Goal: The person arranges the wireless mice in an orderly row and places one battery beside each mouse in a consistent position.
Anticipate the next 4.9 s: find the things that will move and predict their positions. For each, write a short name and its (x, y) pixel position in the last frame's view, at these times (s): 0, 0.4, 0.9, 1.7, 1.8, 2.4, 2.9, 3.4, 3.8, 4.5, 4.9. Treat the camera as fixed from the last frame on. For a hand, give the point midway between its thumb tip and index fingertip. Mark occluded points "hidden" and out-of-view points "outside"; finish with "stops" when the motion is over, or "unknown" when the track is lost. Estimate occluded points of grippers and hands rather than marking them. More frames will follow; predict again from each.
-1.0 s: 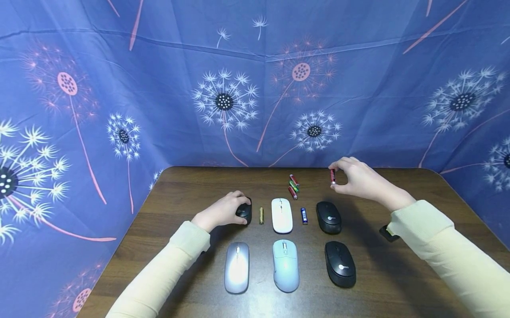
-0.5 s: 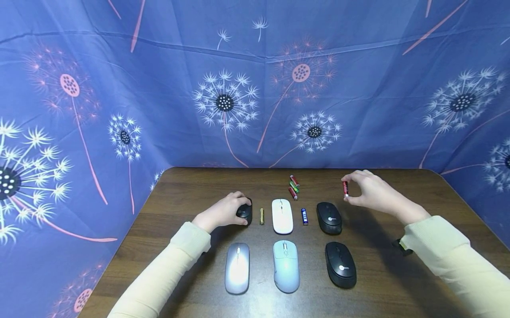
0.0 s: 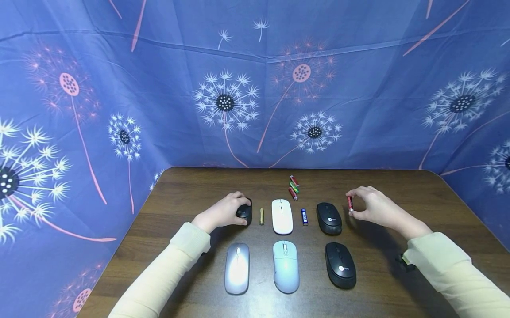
red battery: (350, 203) (349, 214) stops
right hand: (356, 206) (356, 215) (355, 218) (354, 218) (354, 218) (354, 218) (354, 212) (345, 203) (334, 195) (317, 187) (308, 187)

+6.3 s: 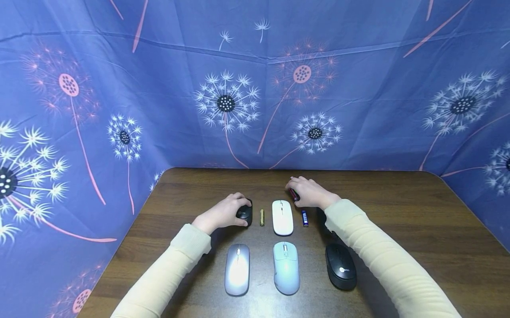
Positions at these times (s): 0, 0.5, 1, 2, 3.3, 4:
red battery: (292, 195) (292, 195) (292, 196) (293, 190) (290, 189) (284, 202)
right hand: (296, 197) (297, 196) (297, 196) (299, 190) (293, 192) (287, 204)

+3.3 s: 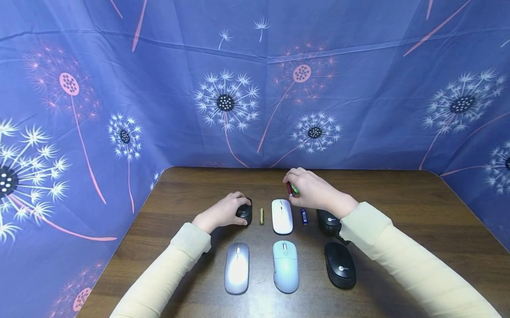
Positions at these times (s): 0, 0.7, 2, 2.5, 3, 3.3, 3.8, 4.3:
red battery: (289, 188) (284, 201) (263, 247) (261, 261) stops
right hand: (292, 191) (287, 203) (265, 250) (262, 264) stops

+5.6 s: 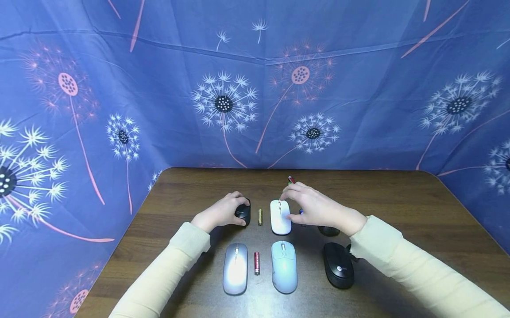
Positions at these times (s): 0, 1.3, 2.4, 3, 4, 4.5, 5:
right hand: (289, 210) (297, 186) (298, 189) (298, 190) (298, 195) (300, 196) (302, 190)

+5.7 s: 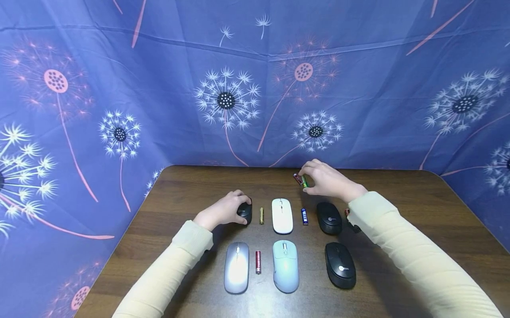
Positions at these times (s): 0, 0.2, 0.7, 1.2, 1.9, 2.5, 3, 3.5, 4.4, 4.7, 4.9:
green battery: (304, 182) (306, 181) (308, 184) (313, 192) (316, 216) (315, 237) (312, 251) (310, 258) stops
right hand: (307, 183) (309, 183) (310, 185) (316, 194) (319, 218) (318, 240) (314, 254) (313, 261) stops

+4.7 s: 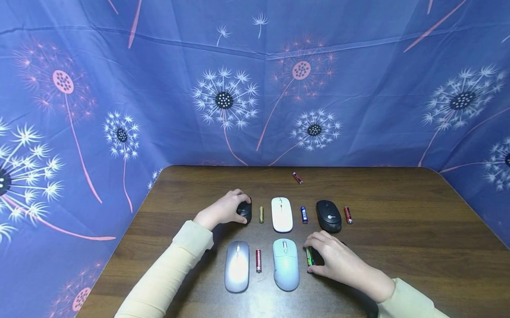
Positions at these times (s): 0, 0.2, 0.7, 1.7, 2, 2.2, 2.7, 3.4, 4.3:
right hand: (311, 260) (312, 261) (314, 256) (317, 222) (317, 208) (316, 200) (313, 185) (313, 175) (309, 177)

